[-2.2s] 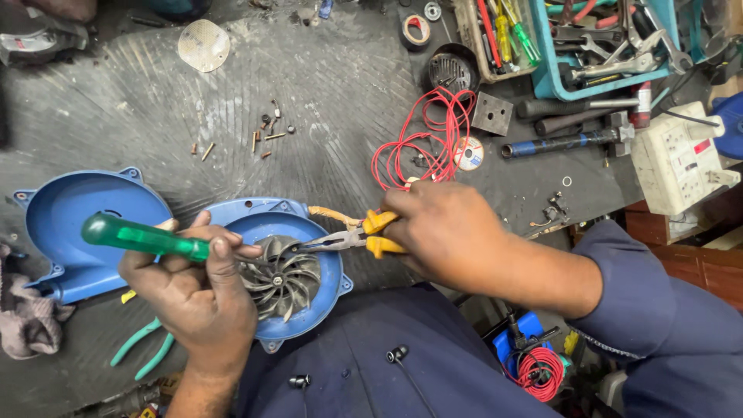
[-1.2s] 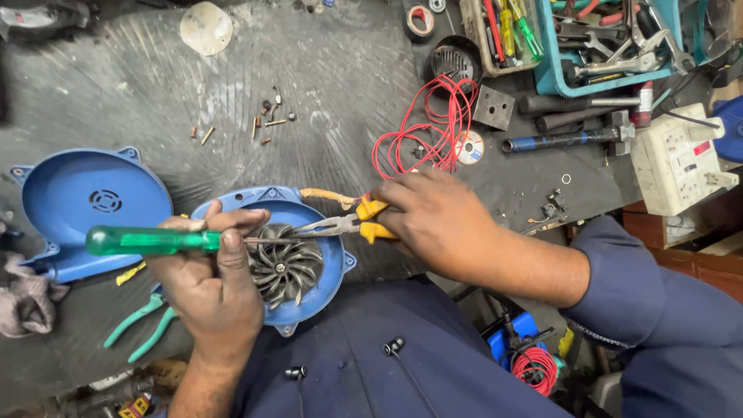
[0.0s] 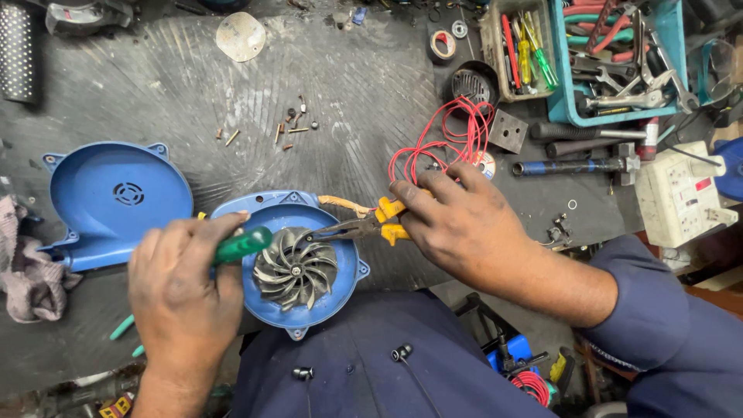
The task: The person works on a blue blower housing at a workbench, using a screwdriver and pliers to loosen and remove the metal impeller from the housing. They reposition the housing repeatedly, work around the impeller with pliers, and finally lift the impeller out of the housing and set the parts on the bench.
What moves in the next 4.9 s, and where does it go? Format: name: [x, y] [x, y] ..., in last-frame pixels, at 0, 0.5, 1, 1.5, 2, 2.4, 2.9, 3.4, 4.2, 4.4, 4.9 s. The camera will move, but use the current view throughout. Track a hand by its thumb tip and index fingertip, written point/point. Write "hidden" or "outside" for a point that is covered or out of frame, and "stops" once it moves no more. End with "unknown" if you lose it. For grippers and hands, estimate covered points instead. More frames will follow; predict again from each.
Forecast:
green-handled screwdriver: [230, 250] [266, 257] [267, 260] [275, 264] [105, 248] [263, 275] [303, 270] [301, 267] [309, 271] [289, 290] [299, 291]
left hand: [231, 253]/[238, 215] [254, 261]/[272, 210] [251, 262]/[269, 224] [267, 272]/[286, 225] [169, 245]/[65, 222] [289, 273]/[253, 275] [298, 286]/[303, 283] [307, 292]/[314, 264] [317, 295]/[319, 268] [292, 306]/[301, 272] [299, 291]/[309, 264]
right hand: [418, 236]/[413, 217] [415, 215]/[409, 203] [405, 205]/[393, 182] [409, 204]/[399, 190] [410, 215]/[396, 188] [417, 218]/[404, 206] [414, 219]/[401, 206] [414, 219]/[401, 206] [407, 219]/[401, 204] [405, 218]/[401, 202] [401, 218]/[397, 201]

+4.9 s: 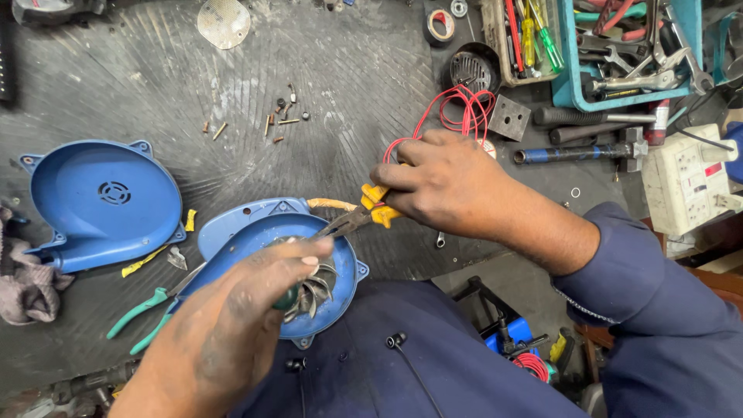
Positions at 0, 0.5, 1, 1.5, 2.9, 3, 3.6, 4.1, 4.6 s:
green-handled screwdriver: [287, 296] [262, 299] [279, 308] [283, 276] [276, 289] [269, 278] [190, 290] [196, 279] [193, 279]
yellow-handled needle-nose pliers: [370, 209] [368, 207] [371, 215] [370, 218] [369, 230] [373, 230] [369, 238] [374, 245] [374, 244]
left hand: [288, 295]/[295, 271] [275, 306]/[238, 302] [307, 332]/[295, 323] [287, 313]/[279, 300] [290, 331]/[276, 301] [264, 326]/[262, 297] [212, 286]/[200, 268] [205, 275]/[202, 254] [208, 271]/[203, 252]
right hand: [396, 212]/[392, 195] [393, 204]/[384, 182] [400, 219]/[393, 207] [399, 221]/[393, 209] [401, 240]/[400, 224] [403, 240]/[399, 221] [402, 242]/[400, 232] [403, 251]/[398, 242] [400, 265]/[409, 239]

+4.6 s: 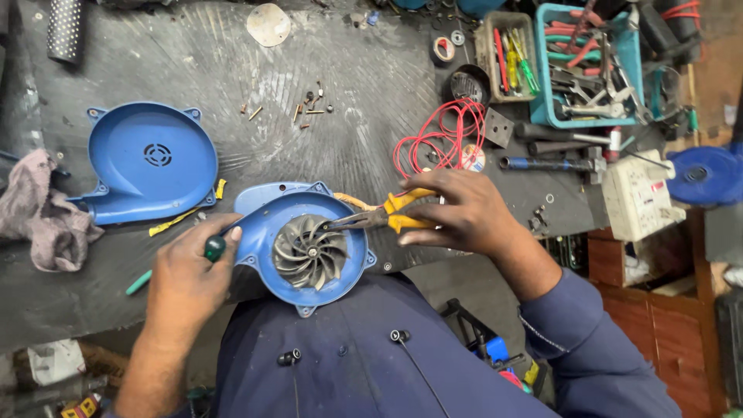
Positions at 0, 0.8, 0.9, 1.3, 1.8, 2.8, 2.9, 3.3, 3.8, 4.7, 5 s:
green-handled screwdriver: [217, 244] [226, 275] [228, 277] [232, 276] [231, 270] [185, 204] [208, 189] [264, 187] stops
yellow-handled needle-nose pliers: [390, 214] [383, 192] [385, 193] [387, 182] [377, 120] [375, 103] stops
blue blower housing with metal impeller and rotor: [310, 250] [315, 256] [318, 257] [322, 261] [319, 256] [312, 250] [309, 250] [334, 221] [321, 230] [475, 213] [483, 207]
blue motor casing with handle: [273, 194] [273, 194] [273, 194] [273, 194] [273, 194] [273, 194] [273, 194] [288, 166] [298, 166] [320, 210] [317, 213]
small metal screw: hidden [326, 228] [329, 229] [337, 231] [315, 146] [307, 122] stops
left hand: [238, 232]/[233, 216] [243, 254]/[238, 241] [246, 256]/[240, 241] [247, 256]/[244, 239] [249, 247]/[242, 227] [215, 203]/[186, 164] [204, 199]/[192, 156] [300, 284]/[265, 233] [326, 260]/[288, 209] [331, 279]/[300, 215] [323, 277]/[294, 224]
right hand: [409, 237]/[419, 213] [445, 141]/[425, 136] [443, 144]/[426, 138] [442, 124]/[419, 135] [442, 84]/[414, 94] [358, 226]/[340, 202] [348, 228]/[339, 210] [379, 208]/[361, 208] [363, 243]/[357, 204] [456, 225]/[411, 214] [464, 216]/[426, 203]

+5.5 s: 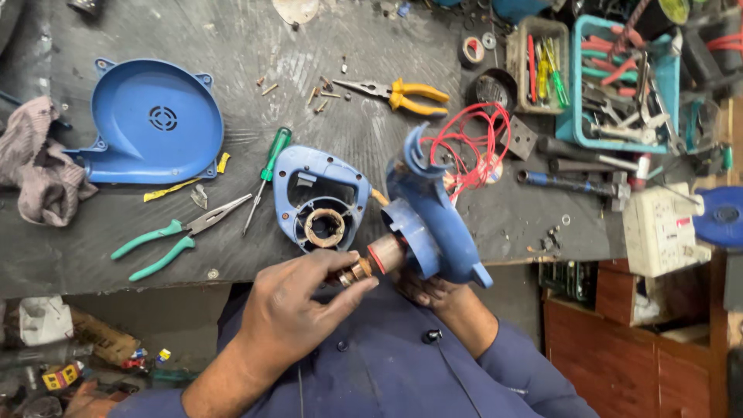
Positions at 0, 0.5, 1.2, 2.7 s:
blue blower housing with metal impeller and rotor: [427, 226] [411, 254] [416, 348] [384, 385]
left hand: [370, 284]/[349, 254] [332, 323]/[330, 277] [315, 349]/[328, 391] [343, 366]/[344, 384]
right hand: [438, 236]/[400, 238] [402, 273]/[392, 298] [395, 364]/[369, 365] [427, 411]/[408, 354]

